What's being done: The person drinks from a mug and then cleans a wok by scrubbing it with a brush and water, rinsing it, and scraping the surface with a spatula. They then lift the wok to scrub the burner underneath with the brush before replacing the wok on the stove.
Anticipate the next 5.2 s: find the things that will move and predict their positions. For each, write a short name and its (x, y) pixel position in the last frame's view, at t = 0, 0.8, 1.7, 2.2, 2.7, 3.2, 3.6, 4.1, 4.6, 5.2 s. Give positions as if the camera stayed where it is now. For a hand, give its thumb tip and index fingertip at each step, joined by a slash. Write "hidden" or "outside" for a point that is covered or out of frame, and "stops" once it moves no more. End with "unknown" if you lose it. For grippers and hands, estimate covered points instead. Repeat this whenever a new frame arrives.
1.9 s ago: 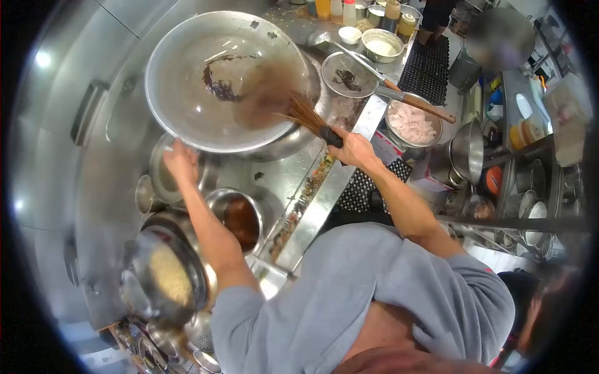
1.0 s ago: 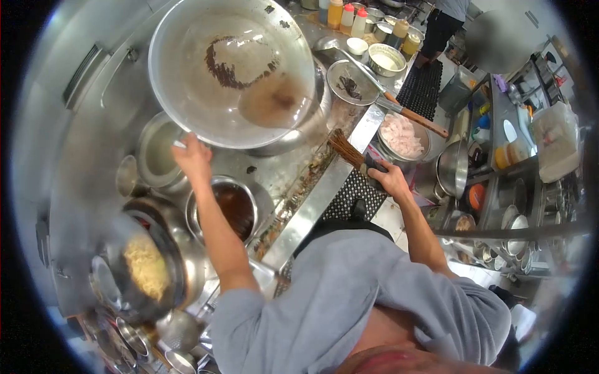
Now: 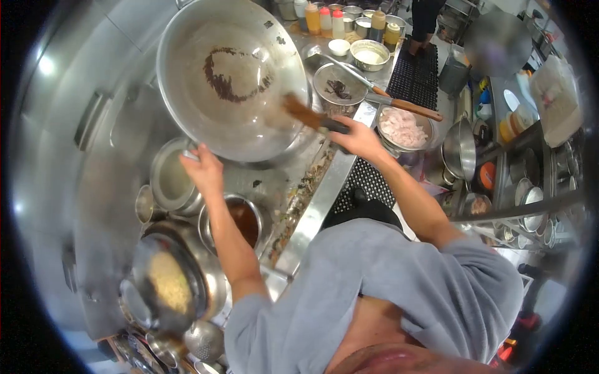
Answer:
large metal wok: (232, 79) (262, 74) (253, 96) (253, 89) (251, 89) (252, 91) (254, 90) (252, 90) (250, 90) (247, 90)
bamboo wok brush: (314, 118) (293, 108) (260, 83) (248, 87) (257, 94) (275, 86) (278, 62) (281, 40) (265, 67) (272, 90)
left hand: (203, 143)/(197, 149) (218, 138)/(220, 145) (204, 156)/(204, 163) (292, 123)/(293, 124) stops
right hand: (330, 135)/(334, 122) (305, 118)/(297, 111) (275, 72)/(262, 76) (264, 80)/(251, 81) (276, 83)/(263, 88) (289, 69)/(275, 75) (282, 45)/(270, 56) (282, 24)/(274, 36) (274, 49)/(264, 56) (285, 76)/(272, 82)

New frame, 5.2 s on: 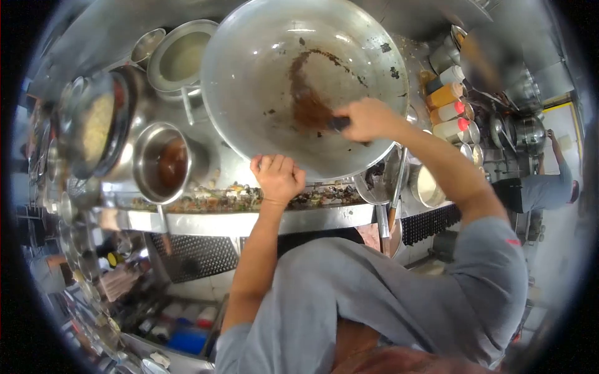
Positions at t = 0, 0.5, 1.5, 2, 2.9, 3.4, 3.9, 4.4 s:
bamboo wok brush: (322, 118) (332, 133) (357, 130) (382, 106) (366, 129) (336, 120) (320, 137) (336, 139)
left hand: (293, 166)/(291, 167) (292, 166)/(290, 167) (293, 166)/(291, 168) (294, 166)/(291, 167) (292, 166)/(289, 167) (293, 166)/(290, 167) (286, 155)/(283, 159) (281, 146)/(278, 152)
right hand: (348, 128)/(335, 110) (361, 151)/(349, 131) (383, 152)/(370, 132) (402, 116)/(396, 100) (390, 139)/(389, 124) (360, 130)/(354, 114) (345, 154)/(336, 139) (360, 146)/(348, 131)

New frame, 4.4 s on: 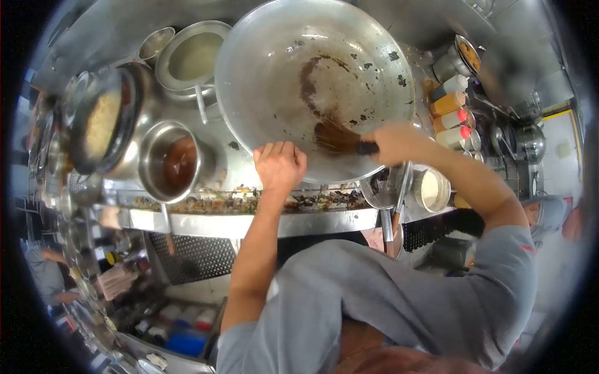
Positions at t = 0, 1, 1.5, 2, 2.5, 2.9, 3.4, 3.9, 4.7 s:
large metal wok: (314, 90) (317, 94) (321, 83) stops
bamboo wok brush: (347, 143) (351, 100) (335, 56) (326, 66) (312, 94) (318, 110) (346, 144) (389, 139) (101, 203)
left hand: (293, 148)/(291, 154) (293, 148)/(291, 153) (297, 148)/(295, 152) (301, 145)/(298, 148) (299, 144)/(296, 147) (300, 144)/(295, 147) (304, 141)/(299, 129) (313, 154)/(313, 147) (221, 315)/(224, 316)
right hand: (370, 151)/(358, 136) (383, 105)/(364, 93) (364, 70)/(350, 57) (340, 91)/(338, 72) (327, 114)/(328, 95) (334, 134)/(331, 114) (370, 172)/(366, 154) (413, 178)/(394, 166) (108, 226)/(111, 213)

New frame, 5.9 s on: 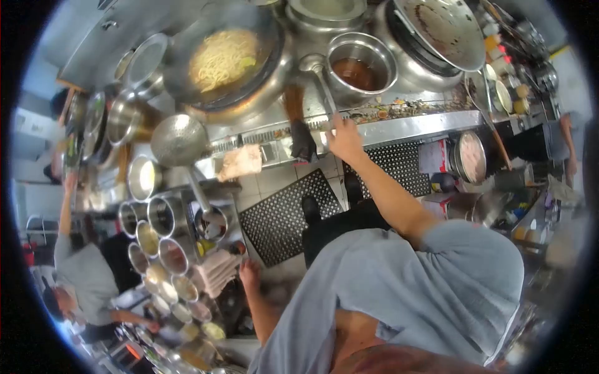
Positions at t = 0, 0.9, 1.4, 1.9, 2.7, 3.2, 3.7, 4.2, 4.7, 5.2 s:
long metal spatula: (328, 96) (476, 76) (466, 62) (460, 38) (466, 46) (458, 24) (458, 23) (456, 22) (458, 24) (468, 34)
left hand: (244, 259)/(250, 260) (377, 180)/(370, 184) (465, 66)/(464, 65) (457, 38)/(459, 38) (465, 47)/(467, 46) (454, 25)/(456, 26) (453, 23)/(455, 23) (451, 23)/(454, 22) (452, 25)/(455, 24) (466, 31)/(467, 30)
right hand: (324, 135)/(339, 113) (496, 137)/(497, 114) (496, 88)/(493, 76) (496, 57)/(490, 48) (503, 64)/(496, 51) (491, 44)/(487, 38) (490, 41)/(486, 32) (489, 41)/(484, 32) (493, 41)/(487, 33) (500, 49)/(493, 40)

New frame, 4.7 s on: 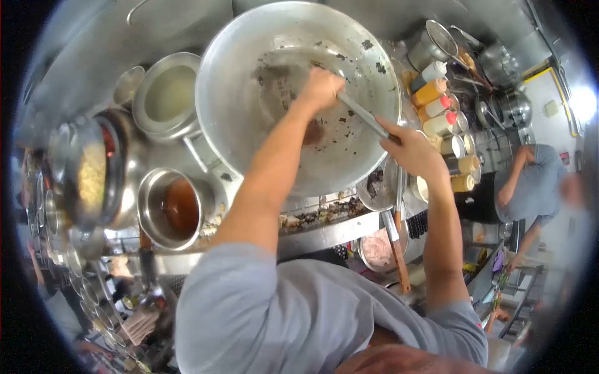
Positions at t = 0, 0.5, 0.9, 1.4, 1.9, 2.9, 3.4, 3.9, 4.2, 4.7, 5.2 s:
long metal spatula: (341, 95) (360, 107) (371, 84) (391, 82) (363, 67) (394, 86) (393, 92) (380, 125) (374, 120) (378, 120) (380, 122)
left hand: (332, 97)/(336, 95) (357, 104)/(358, 102) (367, 86)/(367, 82) (382, 80)/(380, 80) (365, 67)/(364, 65) (393, 86)/(392, 83) (393, 95)/(392, 91) (375, 124)/(373, 123) (372, 123)/(371, 120) stops
right hand: (386, 143)/(382, 120) (405, 153)/(398, 129) (418, 128)/(409, 101) (441, 109)/(423, 86) (430, 103)/(414, 80) (457, 123)/(442, 98) (449, 134)/(440, 109) (443, 161)/(427, 136) (441, 152)/(425, 130) (444, 145)/(422, 121) (443, 151)/(426, 131)

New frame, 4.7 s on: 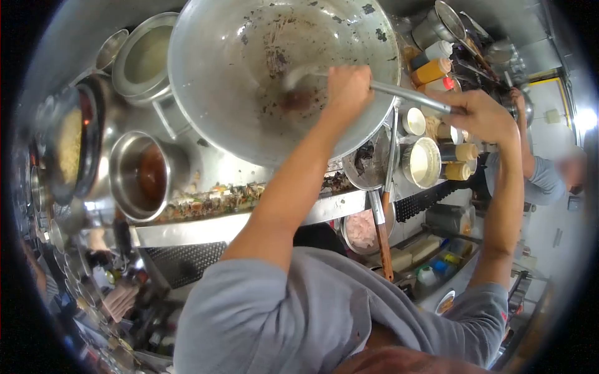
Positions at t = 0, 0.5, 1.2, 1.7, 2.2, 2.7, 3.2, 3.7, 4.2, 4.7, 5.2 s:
long metal spatula: (373, 85) (375, 88) (372, 102) (354, 68) (359, 72) (354, 78) (362, 98) (340, 72) (349, 98) (336, 59) (338, 65)
left hand: (366, 89)/(365, 81) (363, 91)/(364, 85) (358, 102)/(359, 96) (345, 71)/(346, 66) (349, 73)/(351, 68) (344, 76)/(344, 73) (353, 95)/(352, 93) (336, 73)/(335, 70) (341, 92)/(340, 90) (332, 64)/(332, 61) (334, 70)/(334, 67)
right hand: (449, 121)/(426, 91) (446, 130)/(429, 104) (439, 138)/(425, 116) (417, 121)/(405, 97) (421, 124)/(408, 99) (414, 126)/(402, 98) (427, 142)/(413, 116) (403, 124)/(392, 96) (416, 143)/(404, 117) (390, 114)/(383, 89) (394, 122)/(387, 96)

